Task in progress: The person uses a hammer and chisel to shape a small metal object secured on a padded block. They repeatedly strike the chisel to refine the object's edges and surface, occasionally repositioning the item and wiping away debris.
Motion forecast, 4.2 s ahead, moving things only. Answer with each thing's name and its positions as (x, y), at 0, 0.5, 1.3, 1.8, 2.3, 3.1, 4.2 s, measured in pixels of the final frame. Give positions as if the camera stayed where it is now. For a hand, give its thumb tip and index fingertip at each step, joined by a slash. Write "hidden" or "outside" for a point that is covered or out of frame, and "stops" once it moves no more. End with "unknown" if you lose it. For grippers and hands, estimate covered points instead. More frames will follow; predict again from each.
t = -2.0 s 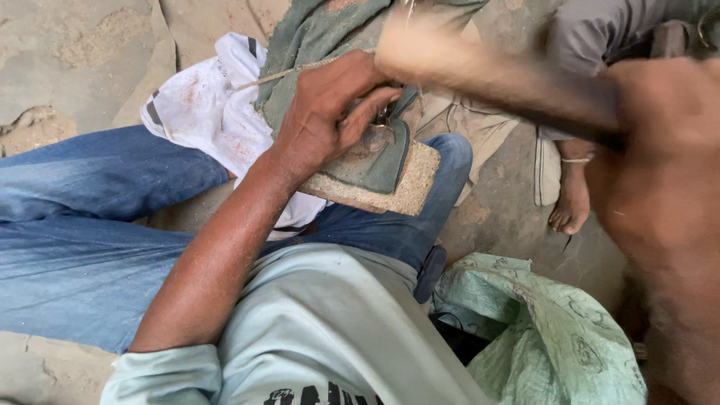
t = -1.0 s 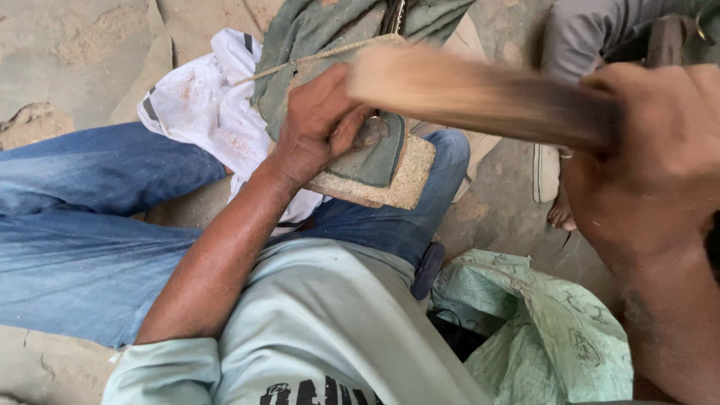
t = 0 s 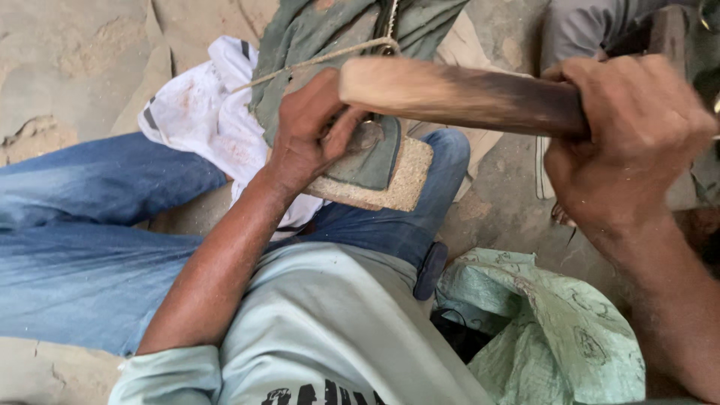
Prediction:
wooden mallet stick: (495, 100) (670, 56) (502, 32) (420, 192) hidden hidden hidden
steel chisel: hidden (364, 94) (348, 78) (339, 64) (275, 67) (333, 101) (290, 91)
shiny metal ornament: (386, 39) (386, 39) (386, 39) (386, 39) (378, 52) (392, 65) (368, 70)
left hand: (369, 105)/(363, 79) (373, 106)/(372, 83) (361, 96)/(353, 64) (359, 80)/(356, 57) (302, 54)/(299, 49) (332, 97)/(350, 60) (294, 95)/(305, 61)
right hand: (583, 106)/(569, 74) (557, 103)/(569, 74) (584, 72)/(586, 53) (406, 212)/(429, 179) (354, 152)/(364, 129) (372, 133)/(373, 104) (381, 144)/(380, 124)

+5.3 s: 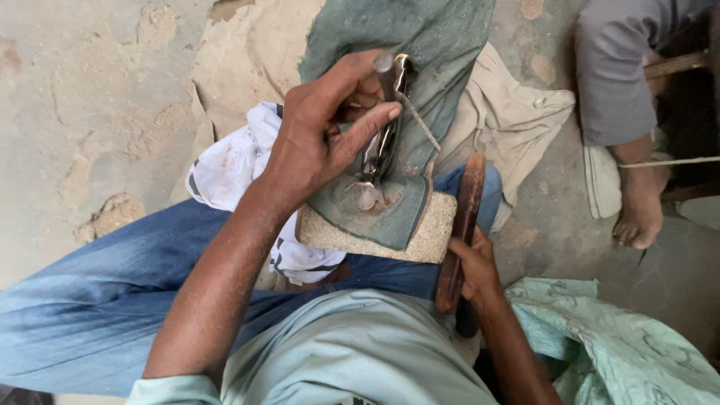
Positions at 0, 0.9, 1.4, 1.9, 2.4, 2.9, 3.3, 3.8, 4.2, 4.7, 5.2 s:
wooden mallet stick: (462, 233) (545, 127) (544, 147) (542, 142) (614, 89) (627, 83) (682, 74) (692, 50) (609, 57) (671, 52) (656, 33)
steel chisel: (386, 81) hidden hidden hidden (395, 104) (390, 94) (408, 91) (402, 87) (406, 86) (393, 83) (401, 83)
left hand: (397, 113)/(390, 55) (397, 124)/(393, 88) (397, 128)/(396, 90) (397, 132)/(395, 105) (398, 124)/(395, 80) (397, 118)/(390, 68) (406, 121)/(402, 75) (404, 116)/(396, 73) (403, 117)/(400, 63) (402, 115)/(388, 65) (402, 117)/(393, 65)
right hand: (444, 236)/(447, 217) (575, 163)/(597, 130) (578, 183)/(610, 143) (581, 175)/(606, 142) (588, 153)/(633, 178) (576, 171)/(618, 142) (616, 123)/(661, 90) (628, 88)/(636, 64) (628, 90)/(634, 66) (626, 90)/(629, 64) (659, 82)/(672, 43)

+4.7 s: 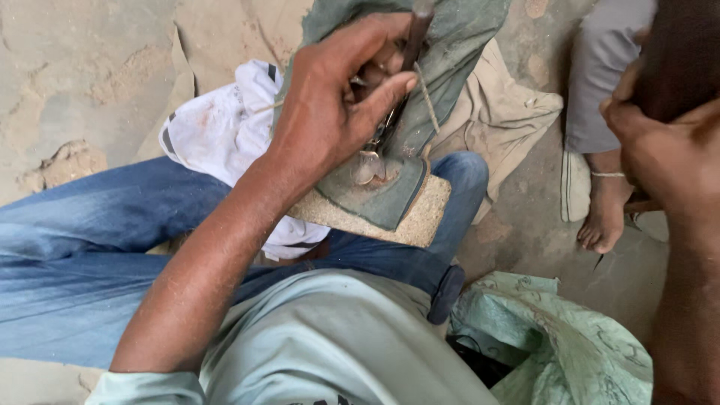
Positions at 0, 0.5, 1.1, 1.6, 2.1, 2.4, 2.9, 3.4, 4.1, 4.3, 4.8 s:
wooden mallet stick: (681, 56) (664, 38) (707, 53) (576, 57) (622, 53) (571, 61) (708, 66) (708, 72) (569, 87) (592, 80) (715, 80)
steel chisel: (412, 45) (419, 47) (417, 50) (429, 60) (417, 58) (415, 64) (417, 64) (411, 64) (402, 88) (407, 90) (395, 79)
left hand: (415, 82)/(411, 22) (414, 86)/(416, 25) (411, 87)/(412, 24) (418, 91)/(424, 39) (411, 92)/(417, 31) (410, 93)/(416, 34) (412, 99)/(418, 40) (408, 99)/(413, 36) (402, 115)/(398, 61) (405, 116)/(403, 71) (403, 111)/(393, 61)
right hand: (631, 89)/(638, 63) (657, 88)/(676, 50) (621, 89)/(635, 27) (618, 100)/(632, 45) (637, 101)/(652, 54) (620, 96)/(634, 49) (619, 97)/(628, 80) (616, 110)/(634, 74) (620, 116)/(635, 84) (615, 149)/(623, 104) (632, 123)/(645, 107)

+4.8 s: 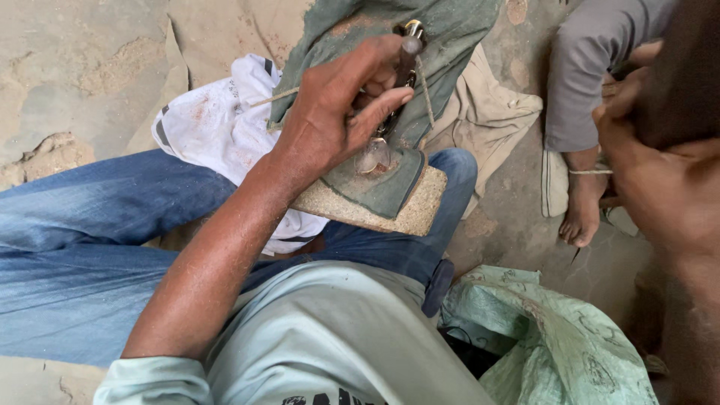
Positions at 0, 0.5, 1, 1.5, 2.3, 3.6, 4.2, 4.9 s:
wooden mallet stick: (681, 73) (671, 84) (563, 100) (693, 109) (692, 108) (706, 99) (619, 49) (465, 134)
steel chisel: (404, 68) (408, 80) (400, 86) (404, 100) (397, 114) (387, 103) (371, 88) (375, 96)
left hand: (409, 99)/(403, 50) (407, 104)/(409, 49) (402, 116)/(400, 69) (402, 123)/(402, 86) (396, 127)/(399, 97) (391, 126)/(390, 85) (377, 113)/(367, 66) (388, 129)/(379, 98)
right hand: (610, 113)/(623, 98) (589, 102)/(613, 66) (596, 141)/(612, 115) (596, 147)/(614, 109) (600, 136)/(620, 108) (594, 130)/(628, 109) (535, 115)/(550, 78) (442, 133)/(454, 121)

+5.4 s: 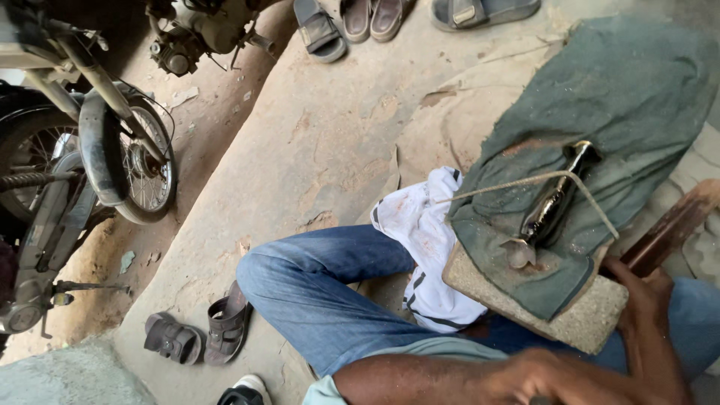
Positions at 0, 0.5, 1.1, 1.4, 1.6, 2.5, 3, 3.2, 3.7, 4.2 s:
wooden mallet stick: (664, 236) (667, 241) (668, 237) (649, 217) (661, 230) outside outside outside outside outside
steel chisel: hidden hidden hidden (633, 332) (563, 134) (608, 125) (619, 136) (611, 133) (615, 128) (616, 127)
left hand: outside outside outside (631, 341)/(644, 333) (570, 164)/(569, 143) (606, 143)/(618, 108) (611, 146)/(626, 121) (608, 147)/(618, 121) (609, 145)/(622, 116) (609, 145)/(622, 113)
right hand: (608, 256)/(621, 247) (608, 256)/(622, 250) (610, 247)/(615, 246) (594, 233)/(597, 239) (609, 237)/(617, 230) outside outside outside outside outside

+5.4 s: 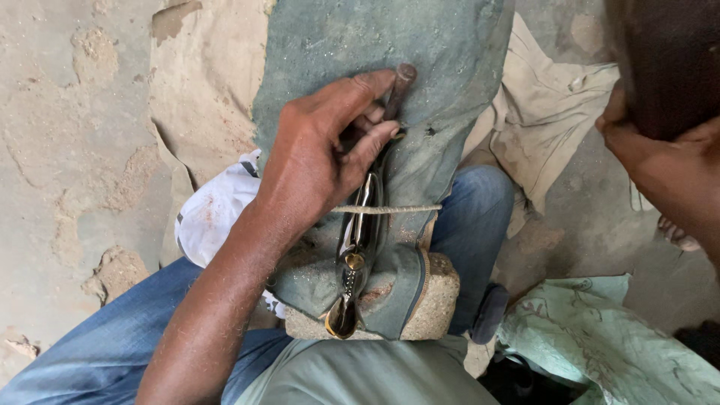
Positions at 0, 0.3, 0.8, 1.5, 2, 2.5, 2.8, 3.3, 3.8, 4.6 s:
wooden mallet stick: (669, 68) (632, 59) (666, 79) (578, 66) (620, 66) (609, 70) (609, 61) (609, 69) (582, 81) (588, 83)
left hand: (394, 132)/(395, 79) (388, 132)/(384, 81) (397, 128)/(407, 81) (387, 132)/(388, 78) (392, 132)/(399, 79) (388, 134)/(393, 79) (382, 132)/(372, 92) (384, 132)/(378, 90) (389, 137)/(392, 93) (388, 142)/(394, 91)
right hand: (617, 126)/(620, 103) (621, 101)/(624, 69) (622, 93)/(614, 68) (594, 122)/(589, 79) (575, 114)/(594, 71) (575, 119)/(578, 78) (558, 100)/(563, 80) (568, 105)/(573, 72) (570, 128)/(582, 97) (562, 119)/(580, 74)

